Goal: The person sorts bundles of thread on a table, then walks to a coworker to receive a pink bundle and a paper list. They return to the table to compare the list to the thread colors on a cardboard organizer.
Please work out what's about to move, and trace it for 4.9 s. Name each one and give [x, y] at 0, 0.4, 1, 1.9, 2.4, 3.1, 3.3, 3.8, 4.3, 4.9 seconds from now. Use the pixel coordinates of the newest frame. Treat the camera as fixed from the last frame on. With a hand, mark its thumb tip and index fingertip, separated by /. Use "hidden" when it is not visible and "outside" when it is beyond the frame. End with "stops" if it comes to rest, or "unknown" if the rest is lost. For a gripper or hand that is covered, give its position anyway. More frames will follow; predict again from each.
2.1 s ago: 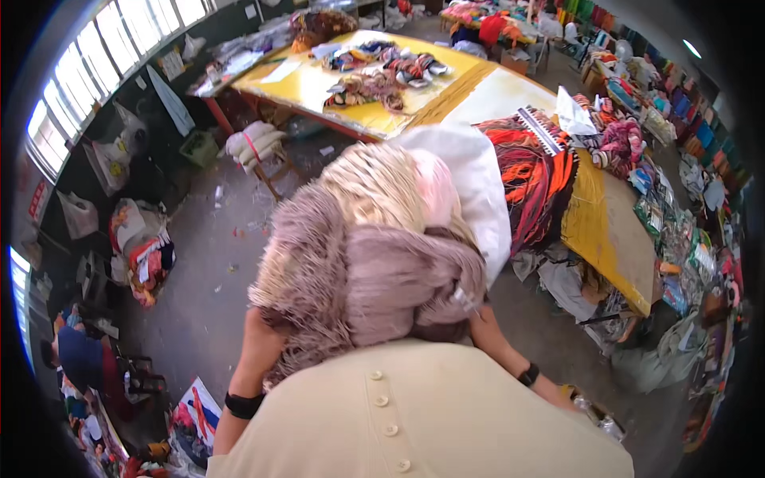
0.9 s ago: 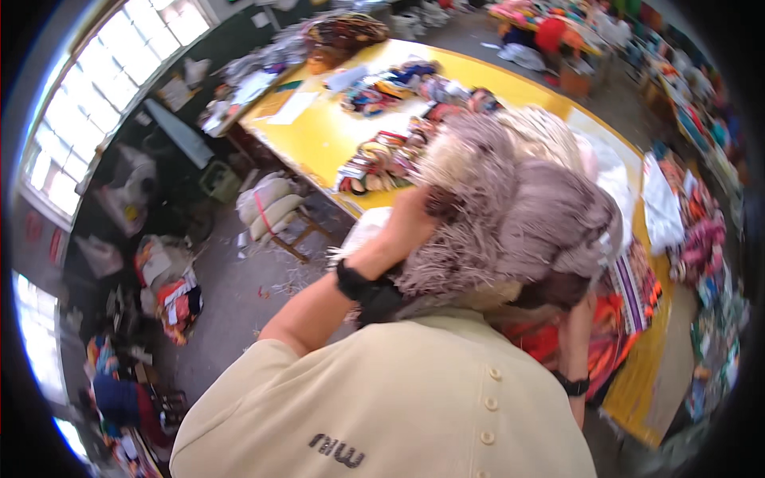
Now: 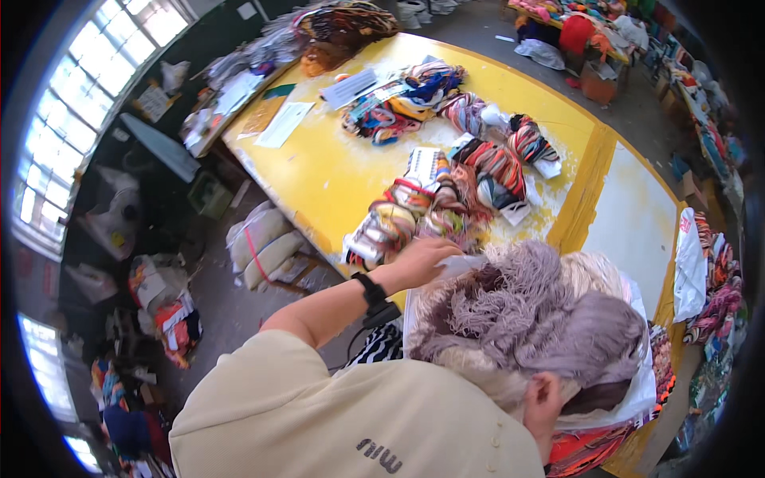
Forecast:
white woven plastic sack: [622, 388] [622, 297] [628, 291] [644, 358] stops
small mauve thread skein: [550, 317] [554, 329] [538, 345] [541, 305] [512, 290] [235, 238] [208, 224] [230, 155] [295, 133] [295, 133]
cream thread skein: [592, 277] [587, 279] [594, 284] [505, 374] [505, 374] [520, 338] [511, 333] [571, 313] [387, 202] [314, 172]
dark brown thread skein: [598, 394] [595, 387] [470, 290] [472, 294] stops
multicolored thread bundle with white cards: [418, 209] [442, 203] [515, 148] [502, 130] stops
left hand: [444, 269]/[461, 254] [412, 256]/[430, 219] [489, 167]/[503, 143] [401, 267]/[422, 237] [501, 355]/[545, 334] [149, 198]/[169, 174] [169, 182]/[175, 167] [186, 120]/[194, 122] [348, 136]/[365, 132] [296, 152]/[302, 155]
right hand: [530, 385]/[537, 379] [474, 378]/[518, 374] [469, 368]/[512, 370] [622, 347]/[636, 347] [504, 364]/[528, 333] [569, 265]/[573, 242] [550, 274]/[549, 252] [580, 281]/[614, 268] [348, 160]/[392, 125] [338, 138]/[353, 132]

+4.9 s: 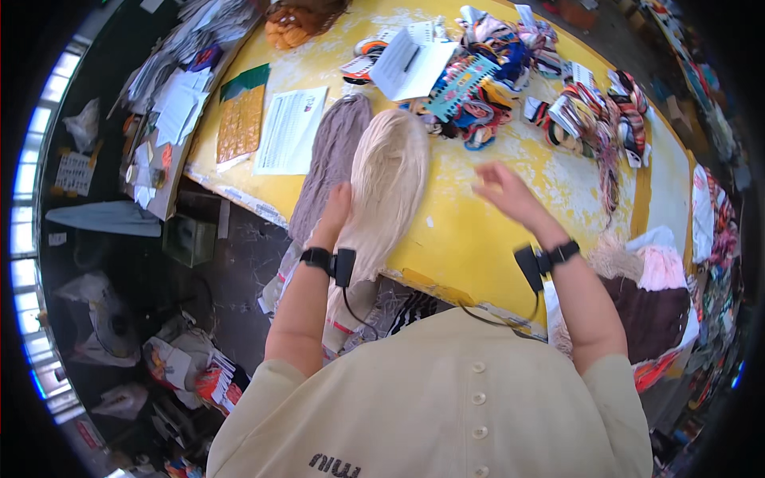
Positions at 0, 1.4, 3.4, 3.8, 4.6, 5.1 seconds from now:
cream thread skein: [380, 203] [382, 182] stops
dark brown thread skein: [646, 317] [680, 343] [454, 208] stops
pink thread skein: [661, 268] [661, 268] [625, 312] [637, 321] [548, 228] [480, 216]
left hand: [366, 194]/[358, 187] [512, 273]/[526, 247] [474, 293]/[476, 262] [485, 291]/[489, 263] [529, 287]/[523, 259] [465, 260]/[459, 231]
right hand: [474, 189]/[480, 170] [654, 354]/[665, 350] [658, 271]/[667, 261] [638, 307]/[641, 294] [624, 174]/[624, 157] [648, 329]/[656, 322]

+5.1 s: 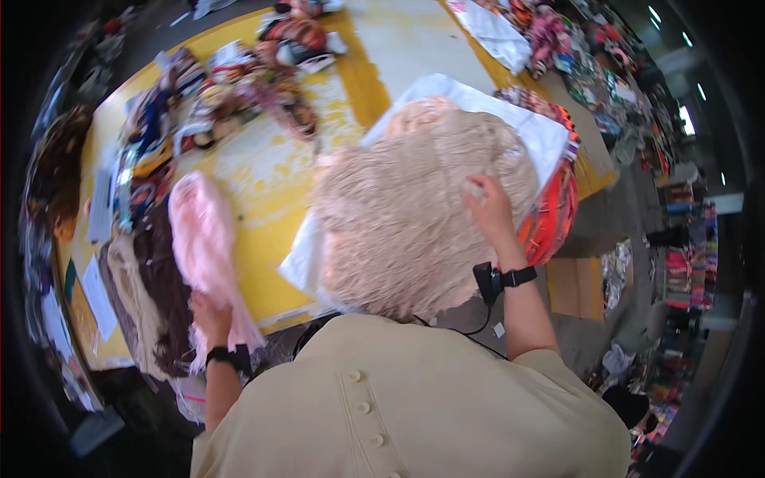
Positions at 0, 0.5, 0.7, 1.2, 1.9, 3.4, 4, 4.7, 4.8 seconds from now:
pink thread skein: [209, 257] [174, 257] stops
tan thread skein: [412, 215] [444, 196] [457, 196] [435, 215] [329, 238] [217, 252] stops
pale peach thread skein: [418, 116] [418, 116] [418, 116] [418, 116] hidden [411, 209] [406, 210] [399, 220] [397, 215]
left hand: [224, 300]/[198, 285] [304, 276]/[285, 245] [302, 276]/[286, 245] [287, 283]/[274, 255] [280, 207]/[274, 177] [286, 306]/[271, 278] [320, 279]/[306, 249] [321, 290]/[310, 261] [314, 299]/[301, 273]
right hand: [464, 195]/[471, 177] [502, 177]/[515, 159] [515, 203]/[528, 181] [495, 211]/[517, 193] [388, 247]/[387, 172] [442, 131]/[448, 112] [443, 157]/[447, 127] [427, 171]/[429, 143] [422, 172]/[426, 140]

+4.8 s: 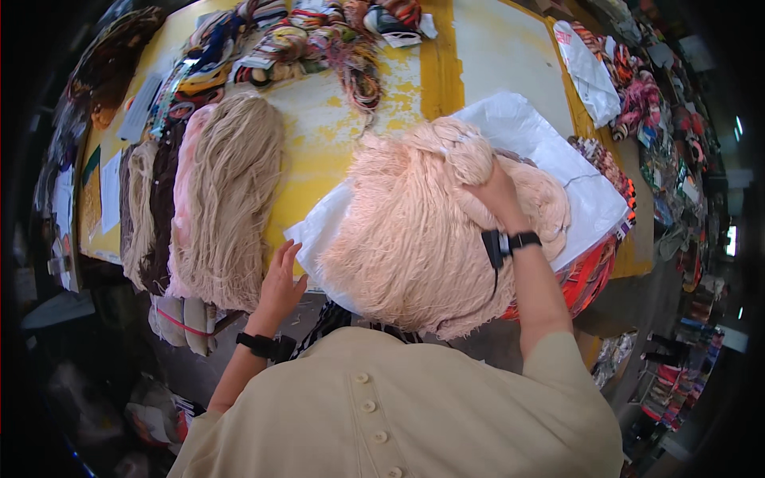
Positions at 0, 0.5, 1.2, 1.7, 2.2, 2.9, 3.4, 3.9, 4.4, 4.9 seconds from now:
pale peach thread skein: [418, 221] [365, 165] [299, 193] [270, 200] stops
peach thread skein: [540, 203] [540, 203] [540, 203] [468, 205] [499, 227] [474, 234] [470, 237] [473, 246] [434, 178] [371, 199]
left hand: [303, 275]/[298, 244] [289, 238]/[314, 232] [292, 234]/[276, 199] [429, 268]/[441, 221] [468, 280]/[473, 262] [406, 280]/[405, 263] [371, 292]/[369, 277] [386, 258]/[384, 244] [374, 226]/[383, 215] [344, 242]/[324, 226]
right hand: [460, 187]/[477, 155] [338, 201]/[377, 117] [534, 286]/[560, 278] [537, 258]/[568, 249] [572, 236]/[596, 227] [553, 225]/[577, 210] [543, 232]/[563, 213] [520, 265]/[538, 239] [515, 96]/[499, 82] [533, 205]/[542, 186]

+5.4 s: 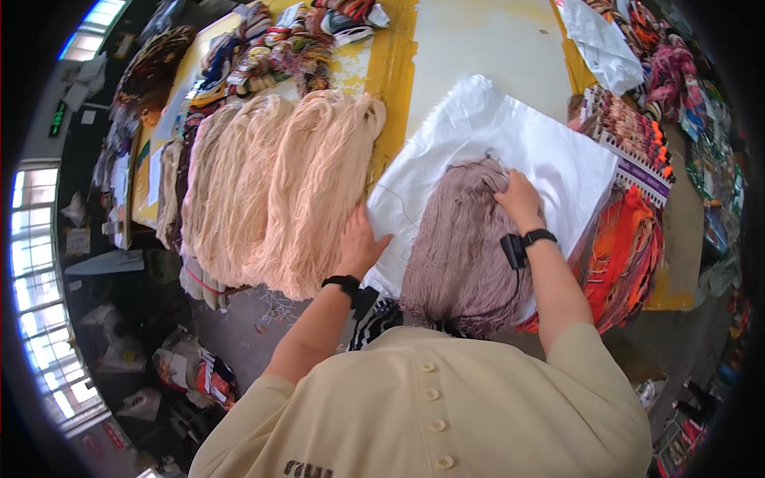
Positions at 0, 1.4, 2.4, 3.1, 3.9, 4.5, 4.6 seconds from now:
white woven plastic sack: [502, 143] [313, 369] [710, 262] [675, 269] stops
large mauve thread skein: [464, 245] [368, 191] stops
cardboard organizer with red and orange threads: [624, 215] [624, 215] [624, 215] [621, 222] [260, 414] [151, 257] [171, 230]
left hand: [385, 233]/[361, 203] [303, 404]/[299, 394] [414, 324]/[414, 312] [456, 328]/[456, 317] [226, 439]/[222, 412] [122, 308]/[117, 293] [128, 271]/[130, 257]
right hand: [499, 193]/[510, 177] [342, 348]/[313, 298] [683, 242]/[697, 234] [668, 218]/[662, 213] [282, 452]/[291, 445] [154, 250]/[157, 245] [223, 184]/[226, 181]

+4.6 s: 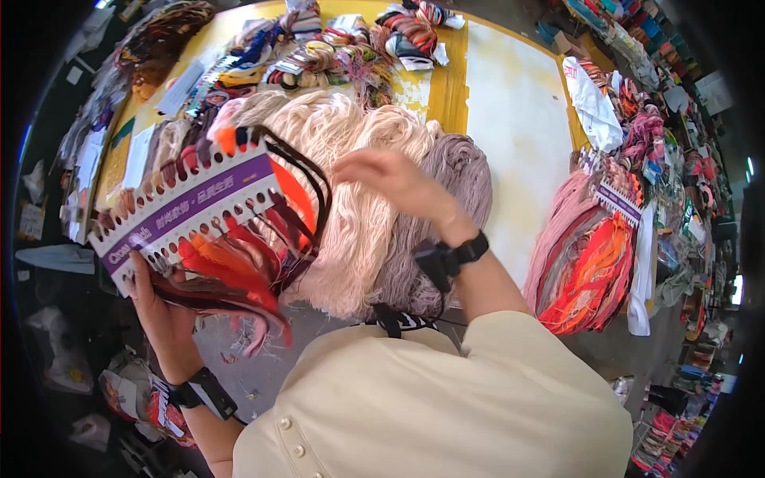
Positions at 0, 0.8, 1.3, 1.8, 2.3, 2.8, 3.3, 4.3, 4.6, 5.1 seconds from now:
cardboard organizer with red and orange threads: [197, 215] [269, 225] [268, 223] [291, 210] [277, 221] [272, 221] [270, 215] [261, 209] [263, 206] [266, 236]
left hand: [138, 260]/[144, 238] [232, 211]/[245, 213] [235, 207]/[244, 212] [241, 205]/[253, 206] [223, 228]/[231, 219] [208, 231]/[216, 226] [208, 231]/[210, 213] [228, 223]/[235, 208] [229, 220]/[234, 205] [234, 237]/[234, 233]
right hand: [357, 165]/[348, 163] [464, 160]/[463, 162] [448, 161]/[444, 161] [441, 154]/[453, 142] [303, 194]/[301, 198] [298, 187]/[298, 190] [296, 177]/[297, 177] [287, 176]/[288, 180] [290, 176]/[290, 179] [390, 144]/[389, 144]

